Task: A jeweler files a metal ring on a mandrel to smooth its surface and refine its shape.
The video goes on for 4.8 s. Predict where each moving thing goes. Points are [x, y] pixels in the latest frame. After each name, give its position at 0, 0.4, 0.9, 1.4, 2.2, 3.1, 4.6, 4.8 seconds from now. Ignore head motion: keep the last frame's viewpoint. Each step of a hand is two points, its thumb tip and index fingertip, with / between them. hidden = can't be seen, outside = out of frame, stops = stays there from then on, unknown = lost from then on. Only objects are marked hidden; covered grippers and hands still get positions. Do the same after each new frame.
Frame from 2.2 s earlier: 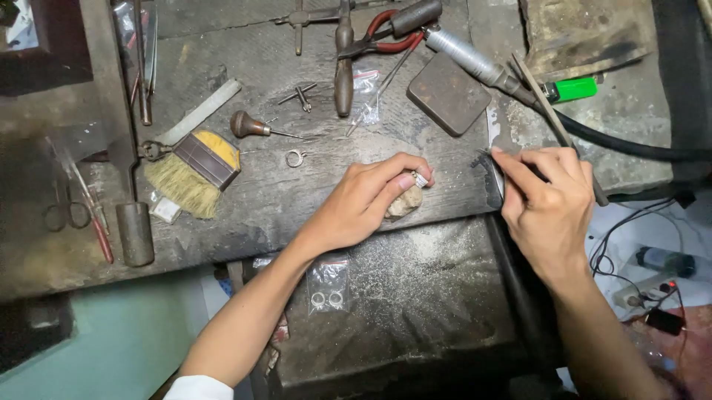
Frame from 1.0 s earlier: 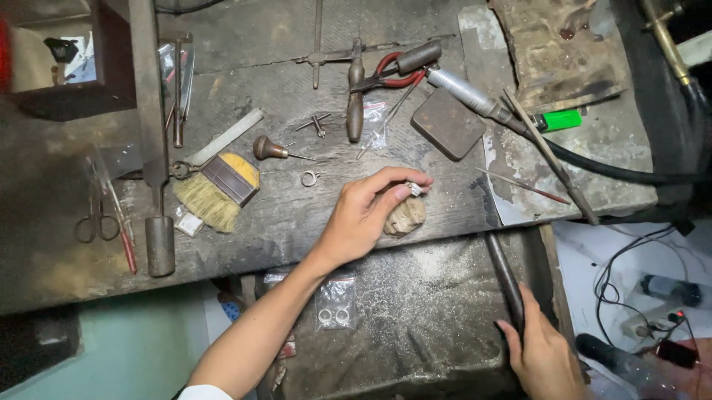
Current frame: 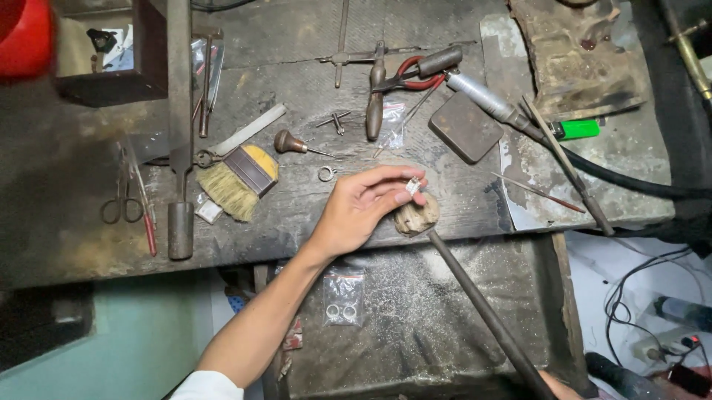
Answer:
wide silver ring: [413, 186] [422, 206] [430, 221] [426, 223] [411, 210] [411, 211] [441, 245] [446, 243]
tapered steel ring mandrel: [495, 322] [492, 308] [455, 265] [425, 223] [407, 209] [405, 212] [446, 248] [452, 247]
left hand: [410, 195]/[420, 169] [417, 217]/[431, 192] [425, 231]/[402, 146] [422, 230]/[409, 151] [406, 217]/[422, 191] [410, 216]/[424, 201] [412, 245]/[419, 240] [405, 255]/[408, 237]
right hand: [547, 397]/[544, 352] [527, 378]/[528, 341] [478, 339]/[477, 304] [447, 301]/[442, 274] [433, 294]/[428, 250] [434, 286]/[420, 244] [480, 314]/[462, 289] [492, 311]/[468, 293]

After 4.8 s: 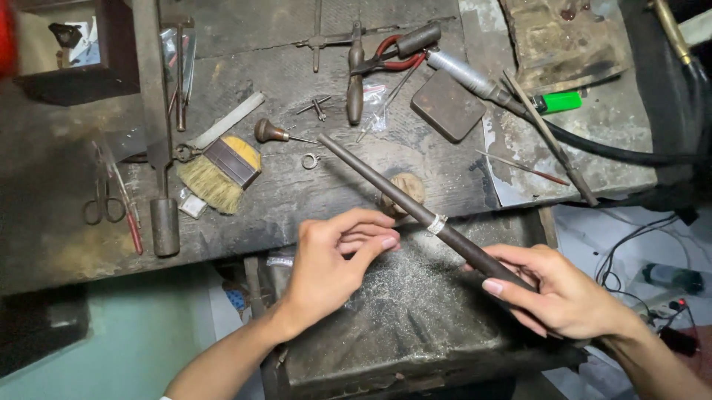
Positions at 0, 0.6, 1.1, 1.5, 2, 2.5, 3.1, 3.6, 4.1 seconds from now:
wide silver ring: [437, 224] [398, 247] [402, 239] [374, 230] [360, 212] [351, 209] [349, 208] [349, 210] [352, 215]
tapered steel ring mandrel: [442, 228] [429, 247] [441, 215] [439, 172] [423, 146] [410, 137] [406, 139] [405, 140] [411, 146]
small zip bag with two rings: [332, 290] [332, 290] [336, 288] [339, 288] [343, 287] [325, 296] [330, 308] stops
left hand: [395, 238]/[397, 220] [399, 259]/[392, 246] [402, 251]/[405, 235] [373, 243]/[376, 226] [359, 224]/[360, 210] [354, 220]/[355, 204] [351, 223]/[353, 203] [350, 223]/[354, 205] [354, 229]/[355, 210]
right hand: [485, 288]/[460, 273] [473, 268]/[456, 264] [473, 221]/[477, 214] [458, 223]/[458, 219] [390, 305]/[357, 283] [375, 321]/[340, 297] [394, 336]/[377, 321] [369, 357]/[344, 333] [407, 311]/[409, 304]

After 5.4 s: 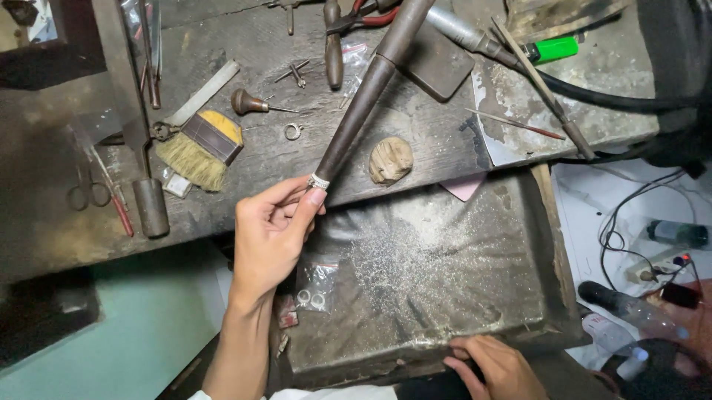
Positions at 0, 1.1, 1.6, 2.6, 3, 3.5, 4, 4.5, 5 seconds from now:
wide silver ring: [318, 182] [316, 190] [322, 194] [366, 166] [386, 171] stops
tapered steel ring mandrel: [367, 94] [364, 106] [370, 115] [412, 67] [431, 80] [426, 91] [418, 89] [413, 86] [411, 90]
thin needle file with reddish handle: [515, 123] [515, 123] [515, 123] [515, 123] [481, 105] [477, 109] [451, 154] [400, 169] [399, 172]
left hand: [321, 196]/[324, 179] [319, 206]/[316, 183] [323, 205]/[324, 186] [366, 181]/[373, 162] [386, 185]/[397, 173] [389, 183]/[385, 165] stops
right hand: [448, 361]/[450, 345] [498, 233]/[517, 207] [502, 222]/[522, 197] [499, 146]/[500, 135] [492, 116]/[490, 97] [502, 123]/[482, 101] [462, 158]/[447, 144] [417, 181]/[398, 161] [410, 182]/[397, 164]

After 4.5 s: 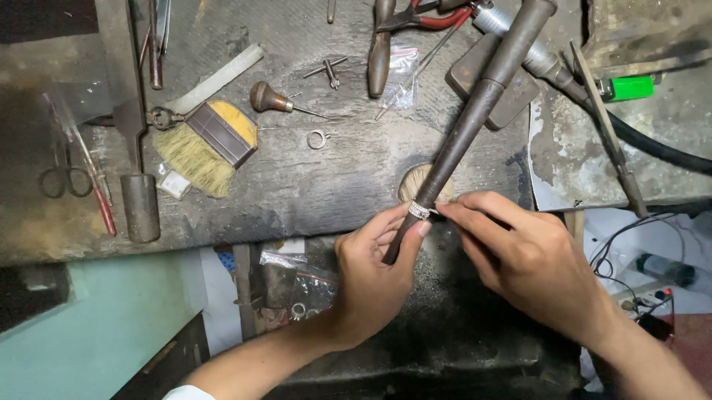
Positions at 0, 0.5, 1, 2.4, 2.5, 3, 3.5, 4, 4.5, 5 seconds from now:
thin needle file with reddish handle: [439, 213] [437, 215] [438, 216] [493, 207] [491, 204] [490, 203] [489, 203] [464, 222] [462, 244] [463, 245]
left hand: [426, 227]/[418, 203] [425, 227]/[418, 204] [427, 228]/[417, 204] [427, 231]/[423, 213] [426, 232]/[423, 215] [423, 228]/[420, 213] [422, 225]/[420, 211] [423, 229]/[418, 216] [422, 226]/[417, 222] [421, 227]/[417, 222]
right hand: [459, 232]/[440, 206] [449, 231]/[437, 206] [453, 230]/[439, 209] [506, 221]/[500, 199] [505, 219]/[500, 197] [505, 214]/[494, 201] [504, 211]/[491, 202] [481, 234]/[470, 221] [459, 227]/[443, 212] [456, 228]/[442, 212]

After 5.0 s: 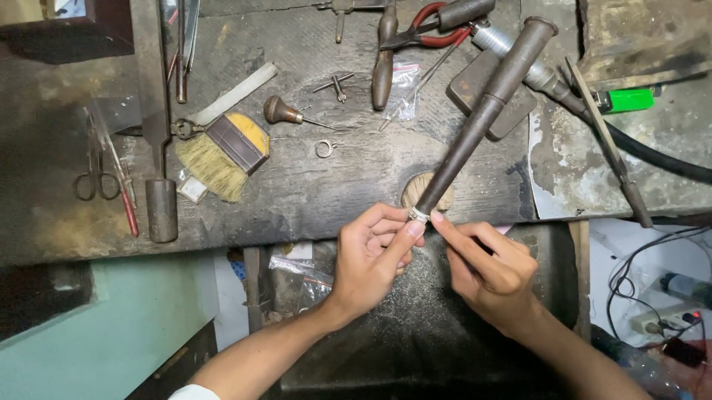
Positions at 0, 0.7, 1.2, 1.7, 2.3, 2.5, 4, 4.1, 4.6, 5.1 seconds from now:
tapered steel ring mandrel: [473, 133] [470, 133] [470, 131] [469, 131] [466, 130] [467, 131] [474, 121] [474, 119] [469, 134] [471, 132]
thin needle file with reddish handle: [462, 250] [455, 244] [456, 242] [466, 256] [484, 279] [481, 275] hidden hidden hidden hidden
graver with bulb-shaped wooden handle: [283, 112] [283, 112] [283, 112] [283, 112] [283, 112] [283, 112] hidden [263, 95] [499, 233] [495, 237]
right hand: [453, 232]/[438, 216] [449, 233]/[429, 221] [453, 232]/[437, 225] [478, 266]/[470, 253] [489, 287]/[486, 278] [495, 279]/[499, 276] [307, 132]/[257, 95] [301, 130]/[259, 82] [479, 235]/[508, 224] [474, 231]/[503, 235]

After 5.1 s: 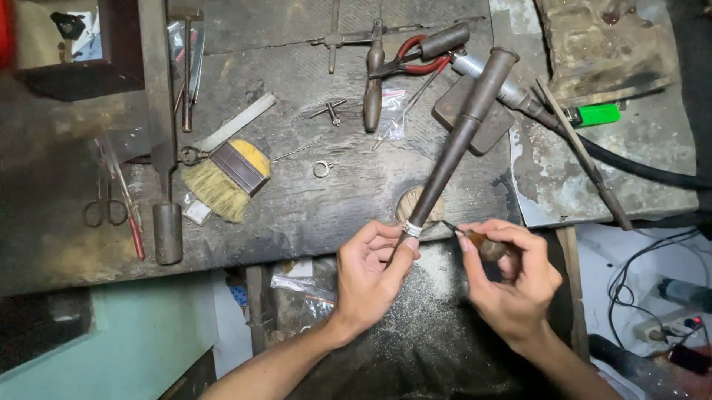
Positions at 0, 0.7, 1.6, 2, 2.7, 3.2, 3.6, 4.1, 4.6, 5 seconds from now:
graver with bulb-shaped wooden handle: [484, 243] [467, 268] [461, 266] [460, 267] [458, 265] [461, 260] [463, 259] [459, 258] [448, 269] [458, 251]
right hand: [464, 239]/[490, 240] [444, 245]/[435, 229] [433, 242]/[423, 227] [433, 240]/[424, 228] [432, 240]/[427, 236] [431, 240]/[422, 244] stops

